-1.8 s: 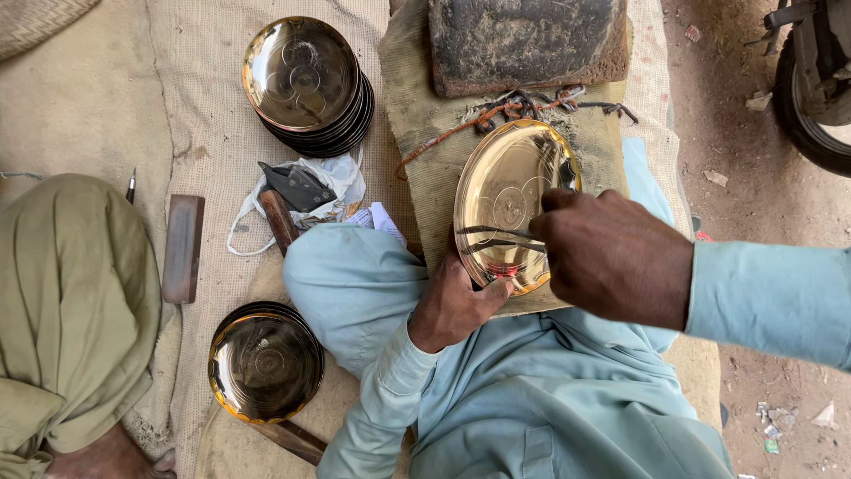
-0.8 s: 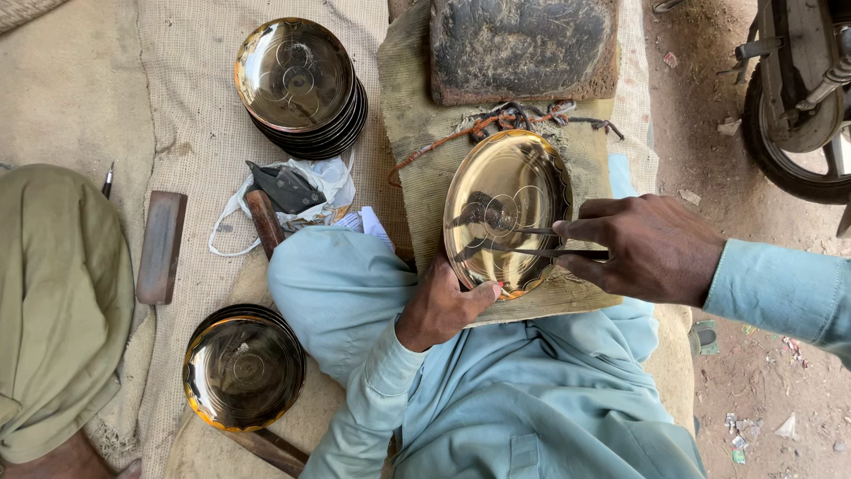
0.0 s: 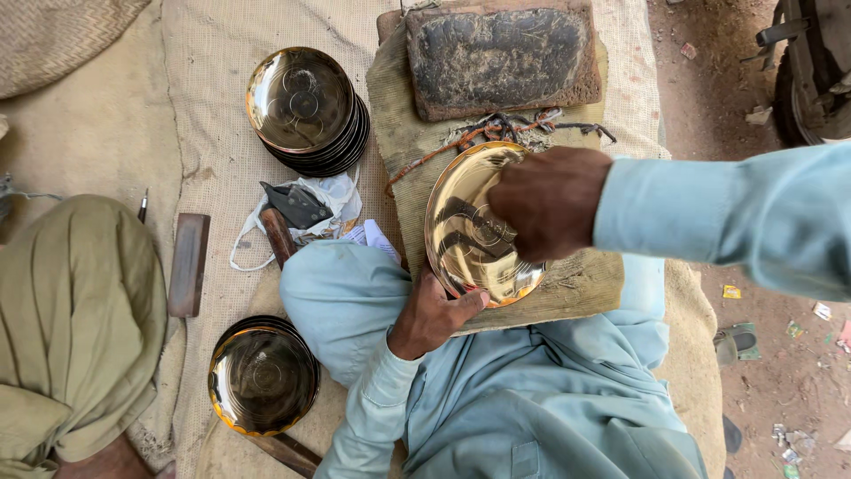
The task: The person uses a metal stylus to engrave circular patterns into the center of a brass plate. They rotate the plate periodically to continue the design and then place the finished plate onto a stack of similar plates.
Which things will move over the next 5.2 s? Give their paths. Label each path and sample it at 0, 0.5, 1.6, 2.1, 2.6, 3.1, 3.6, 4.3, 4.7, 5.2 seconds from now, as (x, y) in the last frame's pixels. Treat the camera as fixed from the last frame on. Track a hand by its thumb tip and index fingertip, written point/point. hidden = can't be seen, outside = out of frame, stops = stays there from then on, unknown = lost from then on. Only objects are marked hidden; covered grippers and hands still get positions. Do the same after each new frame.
engraved brass plate: (487, 224) (484, 224) (507, 187) (516, 210) stops
metal divider stylus: (508, 233) hidden (619, 288) (580, 287) (572, 288) (552, 256) (570, 265) (569, 259) (566, 260) (541, 237)
left hand: (486, 297)/(486, 271) (479, 297)/(472, 264) (476, 196)/(445, 133) (478, 209)/(461, 153) (479, 209)/(460, 153) (479, 214)/(465, 156) (478, 212)/(463, 154) (477, 215)/(465, 153) (477, 216)/(466, 152) (464, 221)/(468, 146)
right hand: (534, 240)/(546, 224) (505, 257)/(504, 251) (610, 317)/(609, 272) (577, 314)/(579, 277) (574, 315)/(568, 273) (579, 268)/(558, 260) (570, 286)/(564, 249) (569, 282)/(565, 240) (567, 283)/(564, 244) (566, 258)/(561, 247)

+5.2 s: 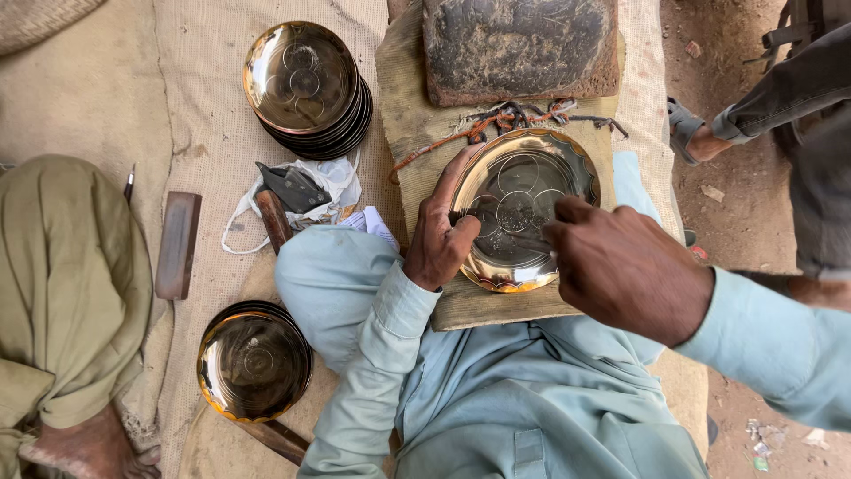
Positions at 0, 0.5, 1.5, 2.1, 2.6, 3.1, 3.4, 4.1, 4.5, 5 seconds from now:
engraved brass plate: (524, 210) (526, 205) (530, 204) (527, 210) (312, 107) (306, 77) stops
engraved brass plate: (253, 365) (253, 365) (253, 365) (253, 365) (253, 365) (253, 365) (253, 365) (434, 268) (537, 213) (539, 212)
metal divider stylus: (548, 242) (555, 242) (569, 241) (550, 239) (622, 269) (595, 294) (586, 292) (621, 260) (628, 297) (604, 304)
left hand: (468, 222)/(476, 143) (470, 218)/(475, 140) (475, 211)/(482, 137) (476, 204)/(479, 143) (269, 132)/(235, 100) (239, 219)/(212, 205) unknown
right hand: (573, 266)/(568, 253) (536, 276)/(539, 256) (575, 268)/(574, 243) (564, 246)/(584, 248) (604, 292)/(608, 250) (586, 313)/(584, 279) (578, 309)/(574, 276) (630, 293)/(617, 262) (628, 332)/(636, 284) (597, 325)/(606, 285)

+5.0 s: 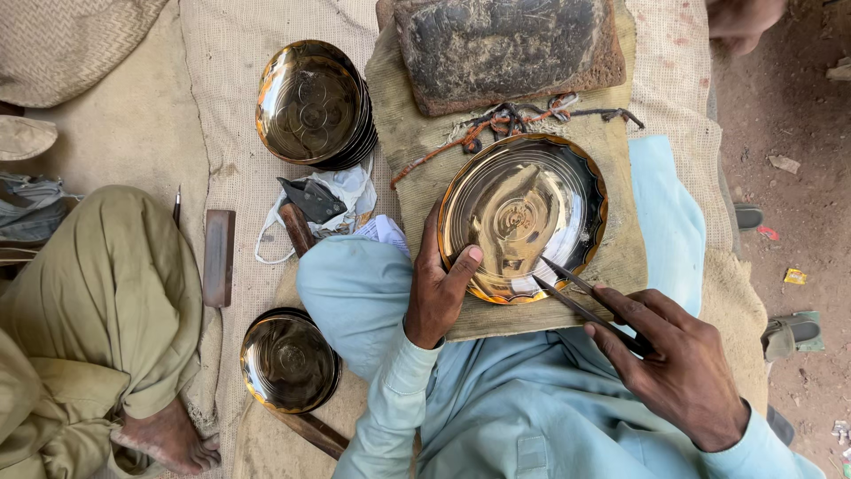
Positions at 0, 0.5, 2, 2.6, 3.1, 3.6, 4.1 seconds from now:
metal divider stylus: (594, 309) (593, 302) (578, 273) (559, 267) (537, 251) (567, 272) (580, 254)
left hand: (478, 246)/(455, 194) (479, 249)/(453, 198) (485, 264)/(452, 198) (491, 278)/(458, 195) stops
right hand: (586, 330)/(598, 288) (596, 325)/(587, 278) (583, 298)/(575, 251) (606, 303)/(543, 253) (545, 262)/(537, 242) (636, 311)/(625, 287) (593, 280)/(575, 236)

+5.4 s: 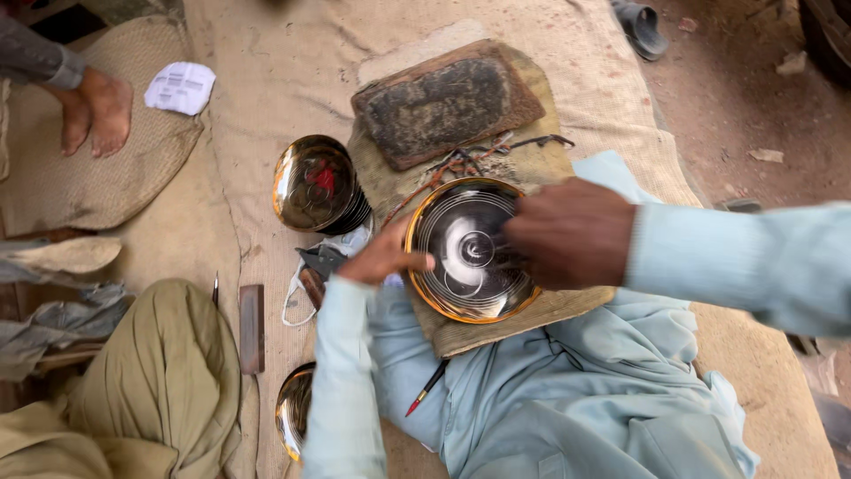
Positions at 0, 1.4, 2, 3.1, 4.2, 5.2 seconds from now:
engraved brass plate: (473, 250) (489, 226) (488, 223) (490, 222) (491, 224) (482, 223)
metal divider stylus: (508, 250) (573, 274) (556, 285) (528, 258) (535, 259) (522, 267)
left hand: (437, 257)/(442, 200) (454, 253)/(425, 206) (453, 250)/(427, 208) (461, 255)/(427, 210) (464, 260)/(428, 207) (463, 278)/(428, 204)
right hand: (532, 271)/(535, 252) (581, 308)/(579, 263) (567, 309)/(553, 269) (549, 269)/(532, 253) (546, 280)/(533, 242) (559, 310)/(550, 288)

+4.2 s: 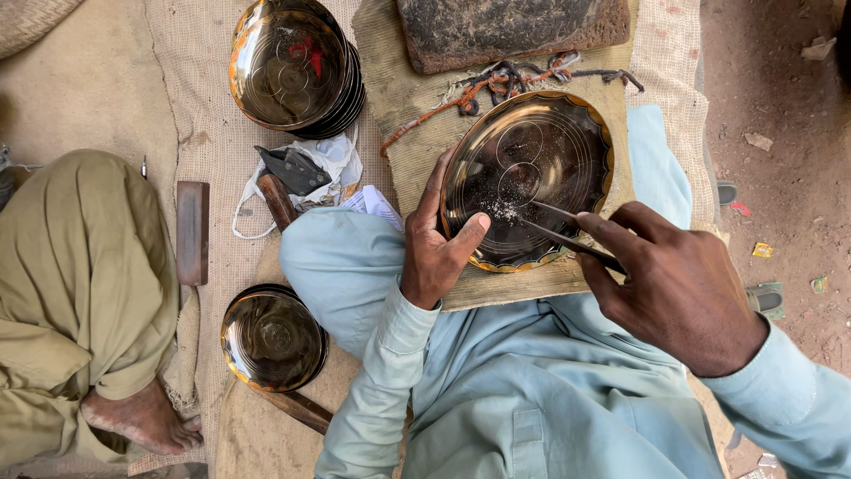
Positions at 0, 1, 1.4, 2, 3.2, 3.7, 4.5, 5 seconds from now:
engraved brass plate: (527, 182) (520, 179) (521, 178) (519, 182) (518, 174) (513, 167) stops
metal divider stylus: (576, 237) (548, 240) (574, 216) (591, 243) (597, 262) (561, 257) stops
left hand: (483, 219)/(451, 144) (477, 241)/(454, 141) (478, 241)/(454, 140) (478, 242)/(451, 139) (477, 202)/(445, 153) (478, 207)/(442, 151) stops
right hand: (585, 264)/(578, 216) (584, 298)/(577, 270) (586, 247)/(568, 202) (564, 233)/(598, 261) (594, 292)/(597, 238) (562, 284)/(562, 237) stops

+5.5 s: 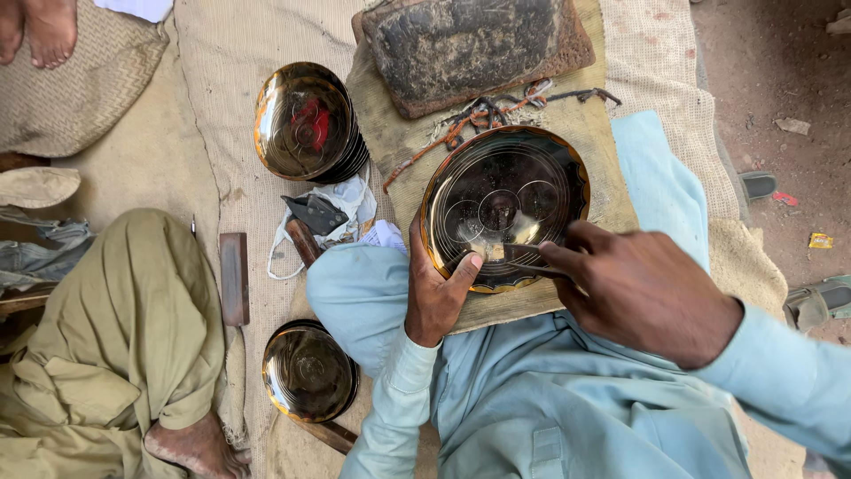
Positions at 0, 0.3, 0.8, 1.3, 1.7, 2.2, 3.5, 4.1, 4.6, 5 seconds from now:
engraved brass plate: (505, 209) (502, 211) (502, 211) (505, 210) (507, 202) (503, 199) (497, 202) (491, 222) (512, 211) (521, 202)
metal divider stylus: (543, 262) (546, 267) (550, 258) (528, 251) (515, 237) (503, 250) hidden (673, 265) (615, 270) (604, 281)
left hand: (479, 254)/(440, 201) (477, 256)/(440, 204) (477, 260)/(440, 204) (476, 265)/(439, 199) (481, 277)/(438, 196) (479, 275)/(435, 193) (474, 274)/(447, 197) (427, 192)/(383, 154) (466, 217)/(446, 160) (476, 220)/(452, 167)
right hand: (566, 289)/(546, 252) (559, 283)/(551, 259) (554, 283)/(552, 241) (573, 295)/(541, 247) (531, 253)/(524, 239) (563, 304)/(549, 272) (538, 242)/(565, 238) (656, 296)/(661, 259) (615, 310)/(611, 258) (592, 311)/(602, 267)

